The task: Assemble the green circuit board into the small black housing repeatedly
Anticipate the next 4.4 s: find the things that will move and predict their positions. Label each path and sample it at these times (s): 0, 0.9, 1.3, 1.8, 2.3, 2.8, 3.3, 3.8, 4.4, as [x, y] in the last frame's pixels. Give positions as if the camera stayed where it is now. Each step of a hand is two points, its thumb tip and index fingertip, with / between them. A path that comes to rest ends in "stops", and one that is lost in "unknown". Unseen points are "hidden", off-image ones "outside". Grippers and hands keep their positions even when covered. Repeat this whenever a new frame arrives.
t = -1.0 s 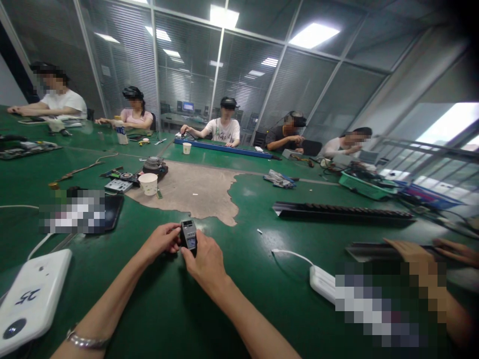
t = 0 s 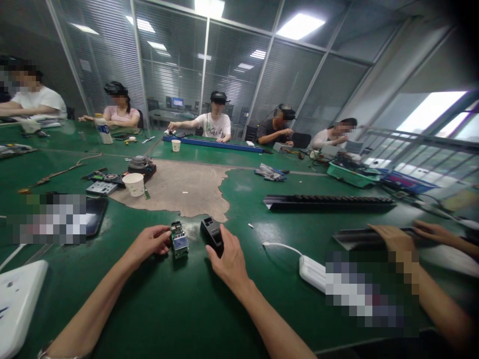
small black housing: [212, 234] [181, 230] [174, 237] [175, 238] [204, 224] [217, 234] [214, 234] [182, 231] [176, 237]
right hand: [213, 246]/[222, 225] [180, 239]/[186, 230] [173, 250]/[182, 235] [173, 251]/[185, 227] [207, 234]/[213, 212] [219, 246]/[229, 220] [217, 244]/[225, 221] [180, 243]/[192, 218] [174, 251]/[186, 222]

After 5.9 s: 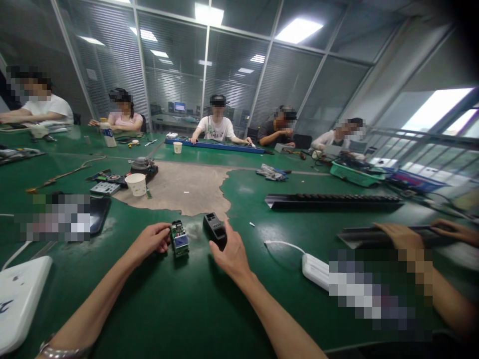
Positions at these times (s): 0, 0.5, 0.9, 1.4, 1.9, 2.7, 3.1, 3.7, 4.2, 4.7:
small black housing: [215, 230] [211, 229] [181, 230] [175, 236] [175, 237] [215, 233] [218, 234] [182, 230] [176, 238] [173, 238]
right hand: [216, 241]/[225, 219] [210, 238]/[219, 219] [179, 243]/[194, 217] [173, 253]/[188, 224] [169, 251]/[187, 224] [219, 242]/[225, 218] [220, 243]/[229, 221] [179, 239]/[194, 217] [170, 255]/[187, 227] [168, 252]/[186, 225]

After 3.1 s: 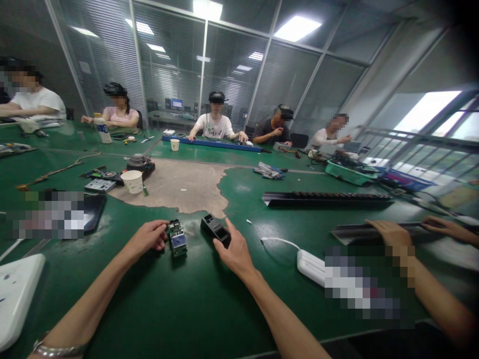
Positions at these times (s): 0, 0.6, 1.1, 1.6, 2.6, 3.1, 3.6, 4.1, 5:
small black housing: [216, 231] [180, 228] [174, 236] [171, 236] [213, 231] [214, 232] [182, 229] [171, 233] [170, 238]
right hand: [218, 241]/[227, 219] [177, 236]/[193, 215] [168, 252]/[185, 224] [166, 249]/[184, 222] [214, 240]/[225, 220] [216, 240]/[227, 220] [179, 238]/[196, 213] [168, 248]/[187, 217] [167, 250]/[184, 222]

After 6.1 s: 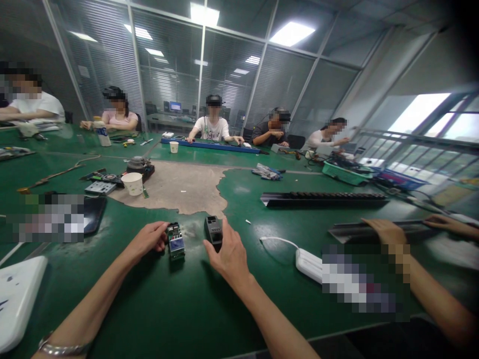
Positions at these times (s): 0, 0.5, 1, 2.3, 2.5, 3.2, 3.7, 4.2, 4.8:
small black housing: [214, 231] [189, 227] [171, 235] [204, 223] [215, 229] [214, 231] [177, 229] [172, 238] [173, 233]
left hand: [171, 224]/[173, 228] [171, 223]/[173, 226] [166, 219]/[167, 232] [171, 223]/[171, 231] [171, 223]/[170, 232] [170, 224]/[171, 231] [169, 221]/[172, 229] [167, 219]/[165, 238] [168, 220]/[166, 236]
right hand: [209, 242]/[225, 218] [188, 236]/[200, 214] [168, 247]/[186, 215] [204, 229]/[216, 210] [217, 235]/[226, 217] [215, 236]/[226, 216] [174, 238]/[187, 215] [166, 252]/[184, 224] [171, 245]/[185, 218]

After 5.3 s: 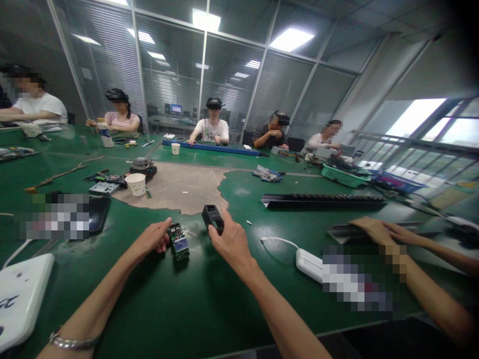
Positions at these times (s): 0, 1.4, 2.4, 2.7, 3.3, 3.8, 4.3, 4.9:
small black housing: [213, 219] [180, 231] [176, 239] [174, 239] [217, 226] [225, 235] [215, 230] [176, 233]
left hand: [174, 220]/[176, 227] [170, 217]/[175, 225] [169, 218]/[172, 228] [169, 218]/[168, 236] [169, 218]/[172, 225] stops
right hand: [215, 226]/[223, 208] [179, 243]/[196, 215] [172, 255]/[188, 232] [167, 253]/[185, 233] [218, 235]/[222, 227] [224, 244]/[237, 225] [216, 239]/[219, 230] [171, 244]/[186, 230]

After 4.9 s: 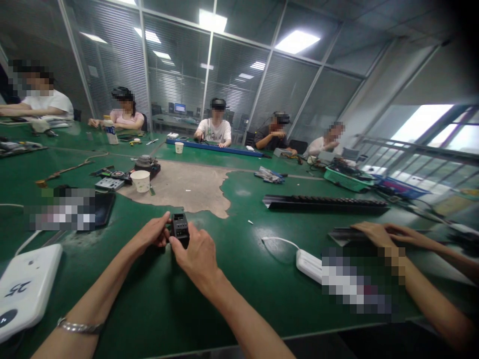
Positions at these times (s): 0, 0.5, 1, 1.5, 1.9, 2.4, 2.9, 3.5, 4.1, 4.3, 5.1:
small black housing: [180, 228] [178, 233] [178, 233] [177, 231] [204, 219] [222, 231] [223, 230] [184, 225] [177, 229] stops
left hand: [172, 214]/[175, 224] [173, 214]/[174, 227] [175, 215]/[172, 230] [173, 214]/[171, 231] [173, 216]/[175, 222] [175, 217]/[174, 222] [175, 215]/[176, 222] [172, 215]/[176, 222] [172, 214]/[172, 233] stops
right hand: [175, 239]/[190, 226] [176, 246]/[187, 235] [173, 247]/[186, 236] [172, 242]/[186, 226] [204, 230]/[210, 221] [222, 239]/[232, 226] [223, 241]/[235, 223] [181, 235]/[197, 215] [174, 241]/[186, 228] [172, 246]/[187, 227] [173, 243]/[187, 229]

